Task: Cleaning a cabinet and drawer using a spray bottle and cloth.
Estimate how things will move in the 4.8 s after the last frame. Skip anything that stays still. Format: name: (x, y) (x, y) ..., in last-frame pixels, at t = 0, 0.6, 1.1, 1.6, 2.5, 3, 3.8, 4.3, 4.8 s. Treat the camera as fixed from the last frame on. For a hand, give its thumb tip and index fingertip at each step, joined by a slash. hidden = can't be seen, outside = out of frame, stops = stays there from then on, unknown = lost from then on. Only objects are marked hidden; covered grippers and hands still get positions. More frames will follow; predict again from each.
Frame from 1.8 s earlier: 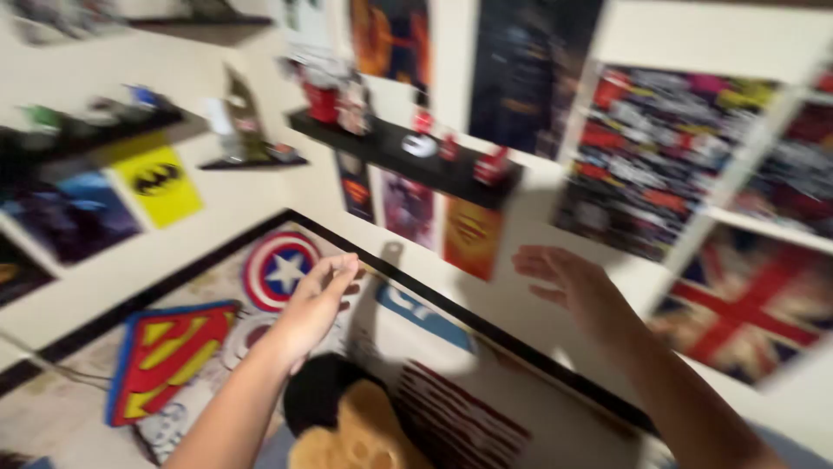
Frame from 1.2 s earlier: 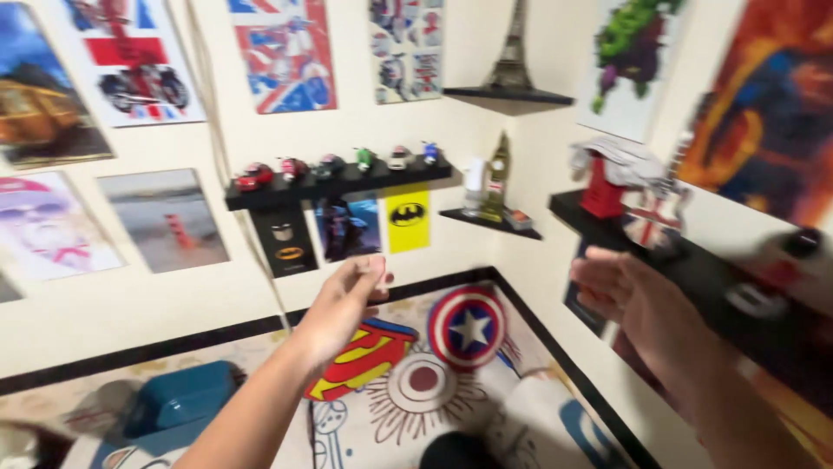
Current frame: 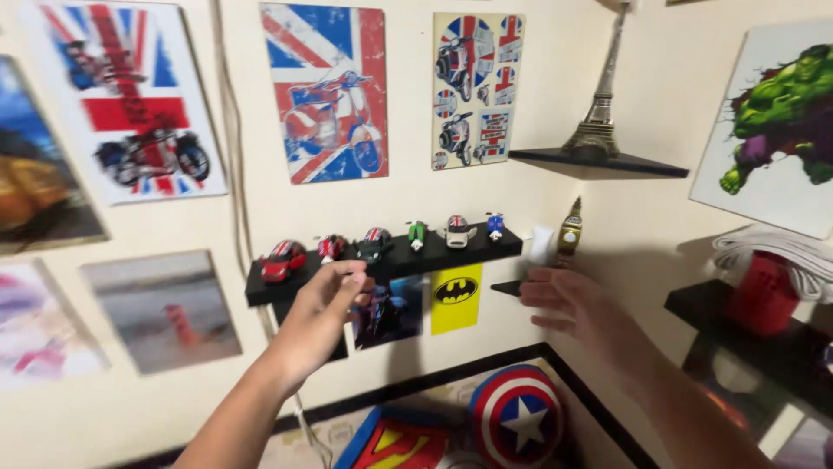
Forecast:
folded off-white cloth: (776, 253) (776, 253) (776, 253) (776, 253) (776, 253) (778, 242) (794, 206) outside outside
left hand: (358, 277)/(365, 270) (425, 234)/(440, 233) (542, 257)/(554, 257) (661, 240)/(661, 240) (741, 259)/(734, 215) (741, 248)/(754, 224) (766, 215)/(756, 175) (769, 254)/(770, 231) (785, 267)/(791, 249)
right hand: (563, 275)/(532, 276) (592, 269)/(579, 268) (733, 297)/(713, 294) (813, 287)/(796, 281) (778, 245)/(811, 223) (774, 263)/(798, 235) (812, 222)/outside outside outside

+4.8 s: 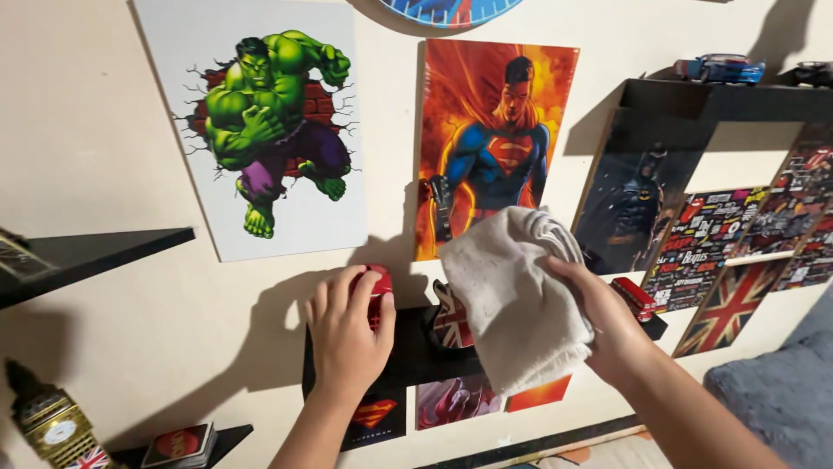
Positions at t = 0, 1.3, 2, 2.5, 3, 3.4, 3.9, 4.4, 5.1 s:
folded off-white cloth: (518, 297) (667, 322) (675, 330) (675, 335) (675, 330) (655, 314) (656, 313) (525, 305) (394, 347)
left hand: (388, 298)/(376, 276) (510, 303)/(509, 301) (490, 302)/(488, 304) (502, 286)/(493, 282) (503, 291)/(497, 291) (516, 284)/(503, 282) (534, 276)/(524, 270) (375, 331)/(363, 332) outside/(43, 424)
right hand: (553, 263)/(528, 267) (711, 291)/(681, 294) (721, 302)/(691, 301) (725, 307)/(694, 303) (730, 299)/(694, 297) (706, 284)/(673, 286) (706, 283)/(672, 281) (572, 270)/(539, 273) (414, 309)/(398, 316)

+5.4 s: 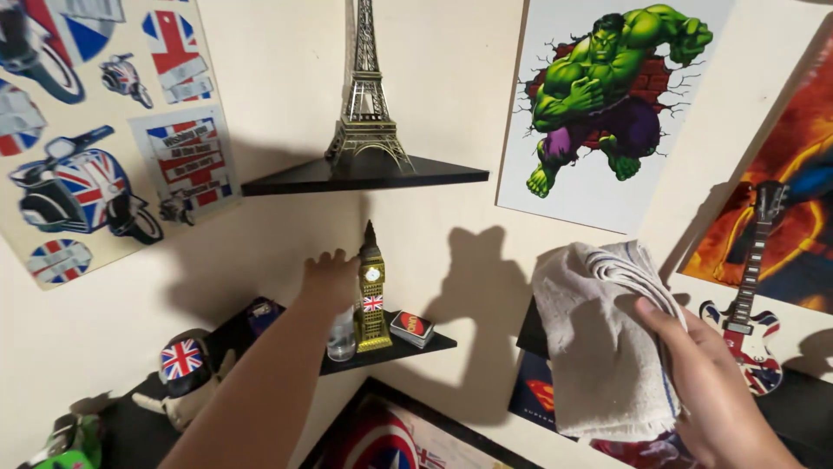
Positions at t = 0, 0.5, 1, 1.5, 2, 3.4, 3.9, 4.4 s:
folded off-white cloth: (608, 339) (599, 341) (612, 349) outside hidden hidden hidden hidden
clear spray bottle with white top: (341, 326) (337, 324) (372, 323) (764, 465) hidden hidden hidden hidden
left hand: (349, 283)/(352, 263) (335, 295)/(345, 276) (369, 309)/(381, 280) (726, 438)/(737, 381) unknown
right hand: (645, 306)/(619, 308) (634, 308)/(611, 311) (654, 323)/(627, 322) outside unknown

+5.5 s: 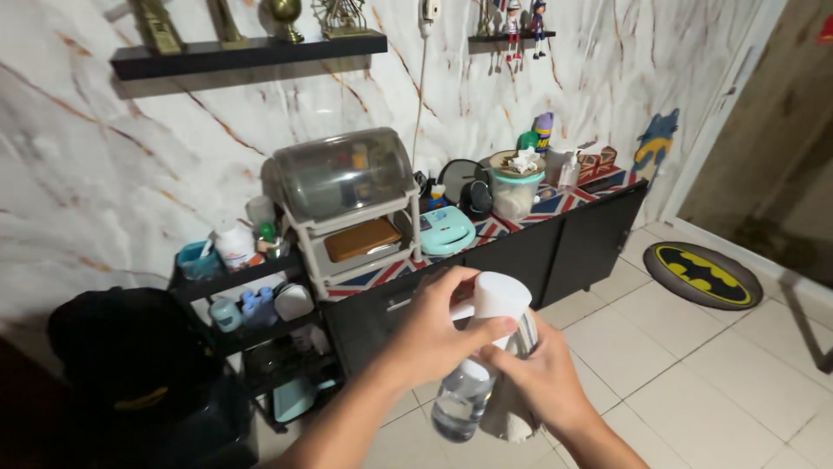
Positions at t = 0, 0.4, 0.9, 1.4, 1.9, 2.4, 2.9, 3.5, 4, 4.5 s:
folded off-white cloth: (510, 397) (496, 285) (510, 244) (492, 237) (471, 226) (451, 217) stops
clear spray bottle with white top: (479, 358) (475, 248) (458, 199) (439, 178) (434, 174) (469, 186) (489, 245) (461, 279) (455, 326) (453, 332)
left hand: (511, 328)/(492, 284) (495, 228)/(481, 207) (466, 191)/(453, 179) (446, 169)/(437, 161) (441, 166)/(436, 158) (471, 159)/(469, 153) (467, 216)/(463, 206) (410, 279)/(413, 267) (390, 294)/(403, 272) (390, 293)/(403, 271)
right hand: (482, 352)/(481, 321) (474, 242)/(477, 217) (508, 209)/(503, 215) (489, 219)/(490, 216) (453, 177)/(444, 185) (465, 183)/(464, 185) (479, 233)/(482, 224) (450, 268)/(456, 260) (451, 312)/(454, 307) (452, 315)/(454, 312)

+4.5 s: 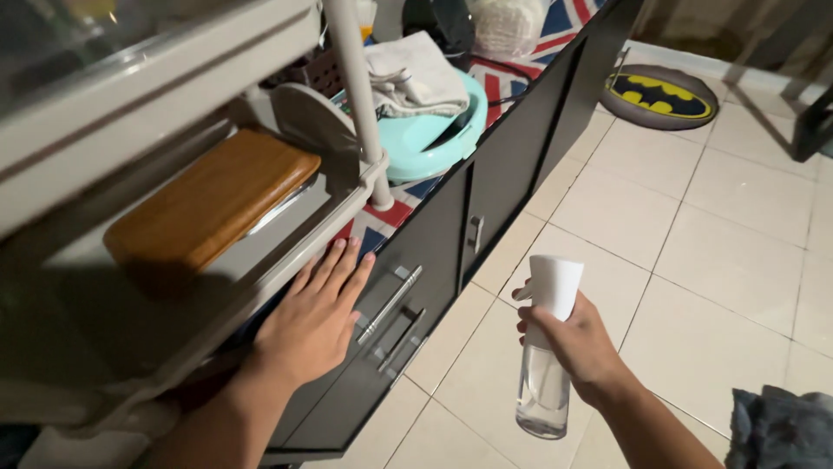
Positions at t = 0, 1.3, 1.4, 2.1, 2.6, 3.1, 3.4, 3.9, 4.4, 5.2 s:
folded off-white cloth: (414, 77) (414, 77) (414, 77) (414, 77) (414, 77) (414, 77) (414, 77) (414, 73) (494, 14) (436, 222)
clear spray bottle with white top: (548, 347) (493, 460) (496, 460) (525, 417) (592, 181) (607, 55) (543, 12) (507, 24) stops
left hand: (356, 314)/(370, 250) (293, 354)/(296, 308) (291, 357)/(295, 309) (309, 369)/(291, 310) (410, 228)/(408, 187) (473, 125)/(468, 90) (457, 100)/(454, 35) (437, 117)/(434, 84) outside (419, 152)/(410, 150)
right hand: (530, 310)/(521, 294) (461, 452)/(451, 423) (464, 453)/(454, 424) (492, 378)/(498, 364) (562, 144)/(579, 101) (588, 40)/outside (528, 1)/outside (493, 16)/outside (546, 30)/(555, 10) (490, 257)/(502, 230)

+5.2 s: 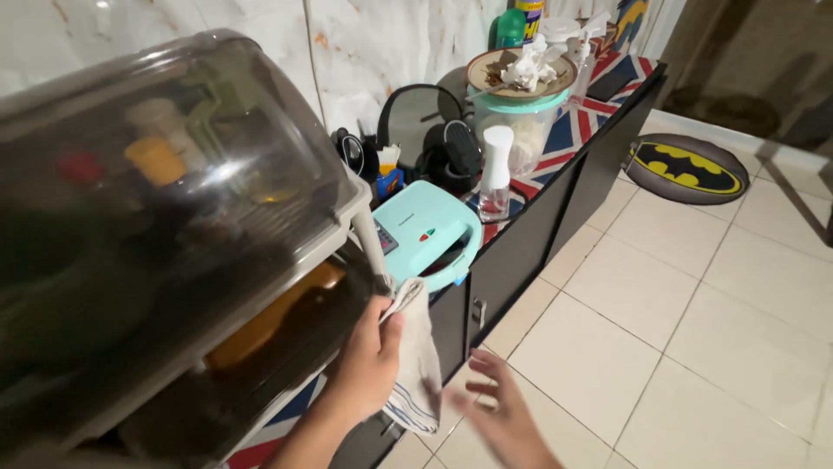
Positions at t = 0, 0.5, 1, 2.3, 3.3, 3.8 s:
folded off-white cloth: (414, 357) (493, 413) (655, 453) (571, 466) (612, 376) (590, 348)
small blue and clear plastic piece: (462, 217) (462, 217) (462, 217) (499, 444) (528, 267) (440, 230)
left hand: (399, 318)/(395, 308) (451, 365)/(446, 362) (494, 375)/(487, 372) (492, 460)/(485, 446) (525, 282)/(519, 273) (449, 238)/(432, 223)
right hand: (450, 393)/(472, 357) (517, 441)/(509, 426) (671, 447)/(659, 449) (584, 468)/(579, 466) (631, 379)/(630, 370) (616, 358)/(619, 338)

